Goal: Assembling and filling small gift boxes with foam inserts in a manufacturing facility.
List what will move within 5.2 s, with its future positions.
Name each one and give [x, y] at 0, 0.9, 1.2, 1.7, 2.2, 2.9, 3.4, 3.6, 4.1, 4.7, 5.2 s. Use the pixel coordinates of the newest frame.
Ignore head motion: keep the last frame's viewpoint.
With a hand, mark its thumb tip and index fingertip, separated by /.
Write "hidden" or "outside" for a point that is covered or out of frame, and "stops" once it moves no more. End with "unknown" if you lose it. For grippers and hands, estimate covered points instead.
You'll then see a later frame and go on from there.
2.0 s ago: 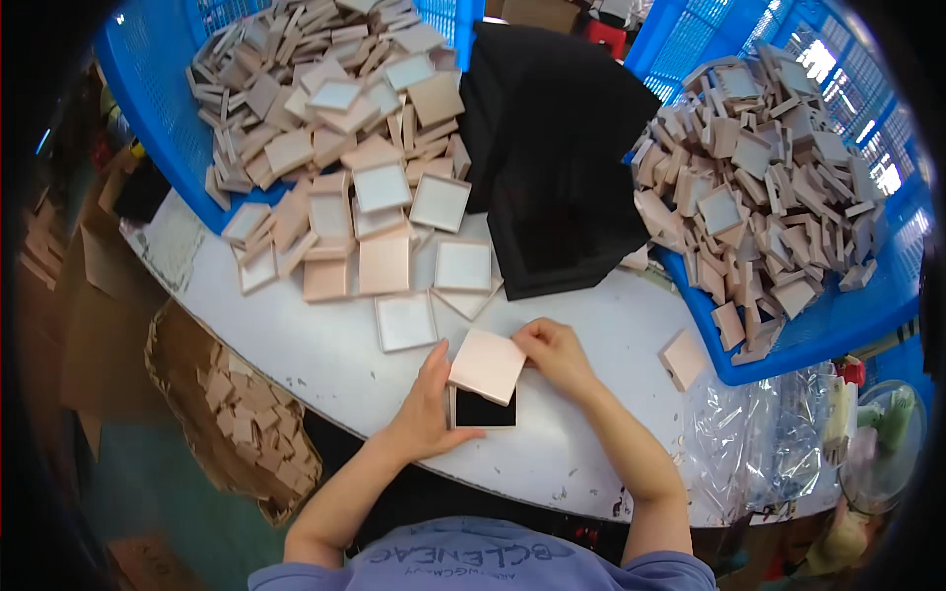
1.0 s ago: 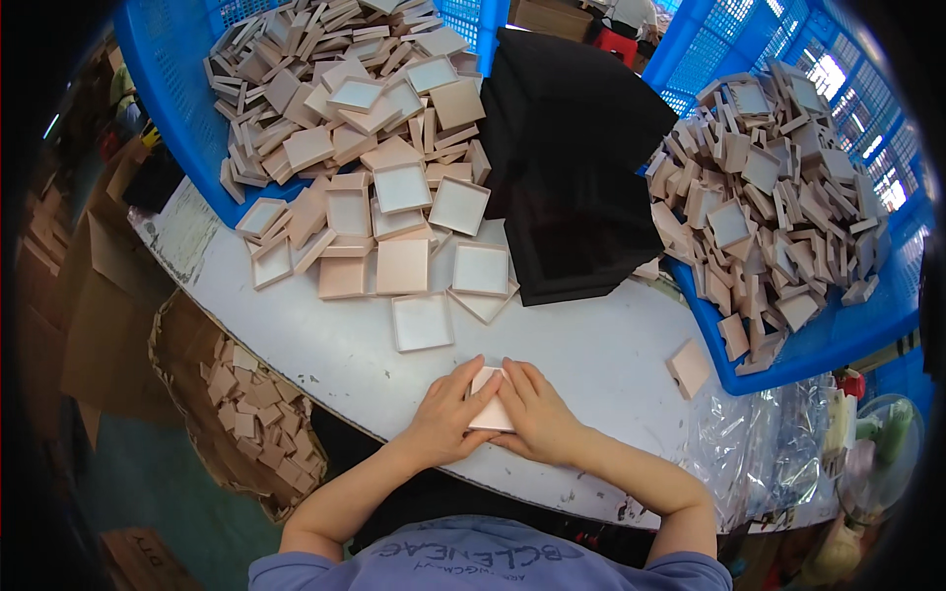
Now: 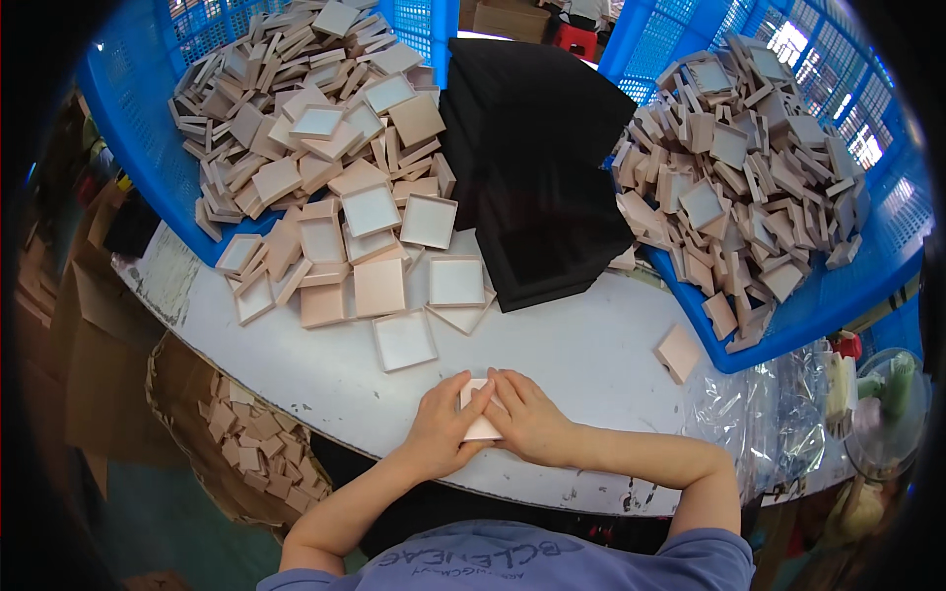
pink box base with white interior: [404, 340] [404, 340] [404, 340] [404, 340] [415, 347] [498, 412] [501, 413] [495, 411] hidden hidden hidden
pink box lid: [678, 353] [678, 353] [678, 353] [678, 353] [678, 353] [678, 353] [680, 349] [584, 363] [492, 410] [494, 406] hidden
pink box base with white interior: [455, 282] [455, 282] [455, 282] [455, 282] [455, 282] [455, 282] [455, 282] [455, 282] [455, 282] [455, 274] [505, 413]
left hand: [485, 442]/[491, 387] [493, 441]/[502, 392] [493, 445]/[505, 401] [484, 465]/[503, 409] [417, 380]/[415, 338] [506, 451]/[477, 374] [494, 450]/[508, 411] [494, 450]/[486, 385] [490, 454]/[493, 384] [439, 297]/[442, 288] [501, 450]/[488, 416]
right hand: [494, 441]/[480, 392] [504, 447]/[485, 395] [504, 453]/[483, 399] [500, 452]/[480, 398] [580, 207]/[579, 184] [524, 436]/[512, 425] [664, 367]/[693, 326] [580, 400]/[600, 338] [493, 456]/[487, 400] [589, 199]/[589, 187] [547, 402]/[537, 391]

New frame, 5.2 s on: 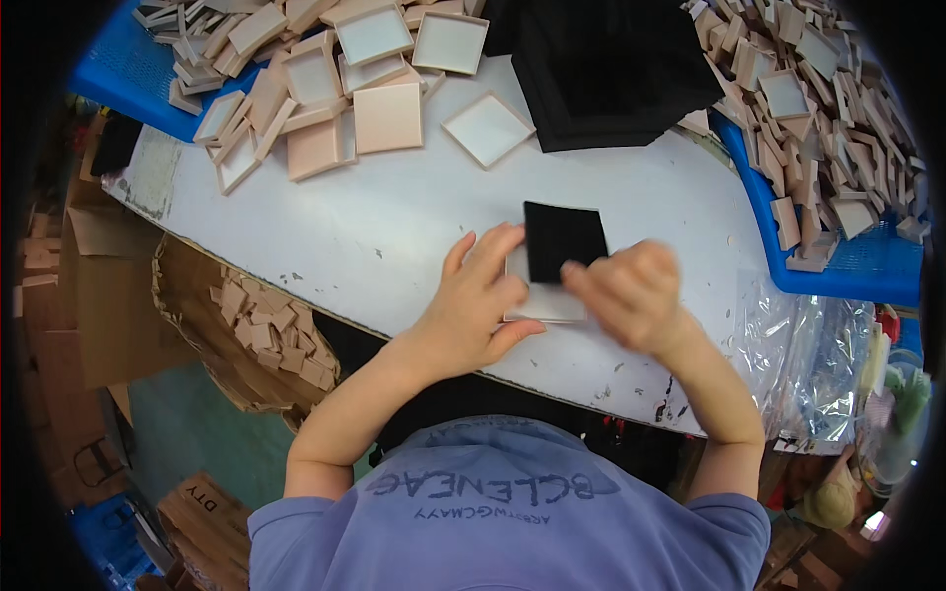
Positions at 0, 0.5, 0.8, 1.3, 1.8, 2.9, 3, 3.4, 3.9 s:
black foam insert: [565, 244] [529, 284] [534, 282] [515, 311] hidden hidden hidden hidden hidden
pink box lid: [786, 223] [786, 223] [783, 216] [546, 257] [525, 281] hidden hidden hidden hidden
pink box base with white interior: [488, 130] [488, 130] [488, 130] [488, 130] [488, 130] [537, 284] [543, 283] [544, 286] [544, 295]
black foam insert: hidden hidden hidden hidden hidden [554, 272] [547, 277] [548, 285] [540, 295]
pink box lid: hidden hidden hidden [708, 175] [708, 175] [708, 175] [708, 175] [710, 178] [573, 229]
left hand: [532, 330]/[521, 287] [519, 336]/[524, 266] [525, 336]/[514, 286] [525, 335]/[496, 230] [512, 342]/[520, 243] [535, 337]/[513, 256] [534, 339]/[510, 242] [538, 339]/[536, 270] [540, 338]/[512, 243]
right hand: [599, 278]/[589, 263] [713, 205]/[730, 181] [771, 216]/[788, 220] [550, 309]/[556, 235] [522, 339]/[519, 266] [582, 316]/[567, 302] [569, 324]/[552, 313] [712, 206]/[722, 195] [599, 179]/[588, 186]

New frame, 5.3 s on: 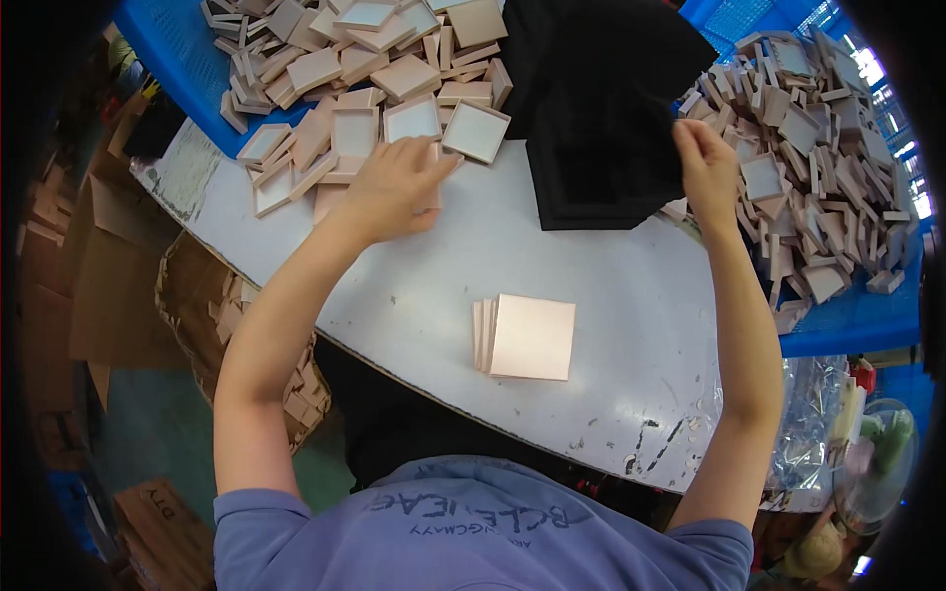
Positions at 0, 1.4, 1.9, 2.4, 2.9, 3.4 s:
pink box base with white interior: [412, 183] [534, 335] hidden hidden hidden hidden
pink box lid: hidden [706, 243] [530, 337] [539, 338] [539, 338] hidden
pink box base with white interior: [331, 204] [331, 204] [331, 204] [331, 204] [341, 195] [533, 322]
left hand: [435, 209]/[457, 162] [512, 391]/[526, 323] [512, 383]/[535, 306] [494, 362]/[502, 279] [363, 198]/[327, 170] [518, 379]/[523, 286]
right hand: [679, 128]/[676, 131] [722, 252]/[726, 242] [536, 339]/[542, 284] [561, 335]/[575, 250] [646, 130]/[646, 121] [709, 147]/[711, 139]

